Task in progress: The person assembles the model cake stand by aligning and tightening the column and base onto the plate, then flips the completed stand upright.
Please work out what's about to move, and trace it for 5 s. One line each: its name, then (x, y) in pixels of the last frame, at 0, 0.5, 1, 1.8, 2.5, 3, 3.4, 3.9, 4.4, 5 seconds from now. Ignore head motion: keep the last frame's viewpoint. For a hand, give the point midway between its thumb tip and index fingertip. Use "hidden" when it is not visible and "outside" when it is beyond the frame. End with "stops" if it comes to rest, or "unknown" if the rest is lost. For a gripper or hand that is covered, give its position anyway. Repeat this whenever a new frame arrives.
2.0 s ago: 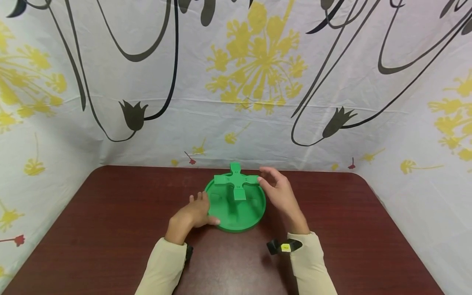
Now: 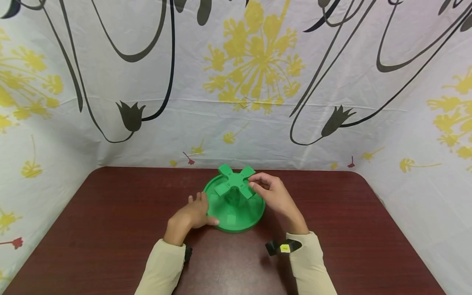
right hand: (253, 183) (249, 186) (248, 185) (255, 179) (256, 181) (251, 185) (247, 187) (261, 173) (256, 178) (253, 183)

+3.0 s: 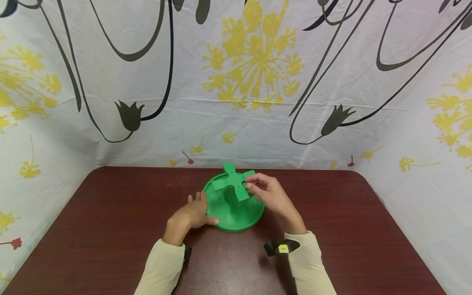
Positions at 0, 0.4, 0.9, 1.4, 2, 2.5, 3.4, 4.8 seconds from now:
right hand: (250, 184) (247, 187) (261, 172) (255, 178) (252, 182) (244, 185) (242, 186) (260, 203)

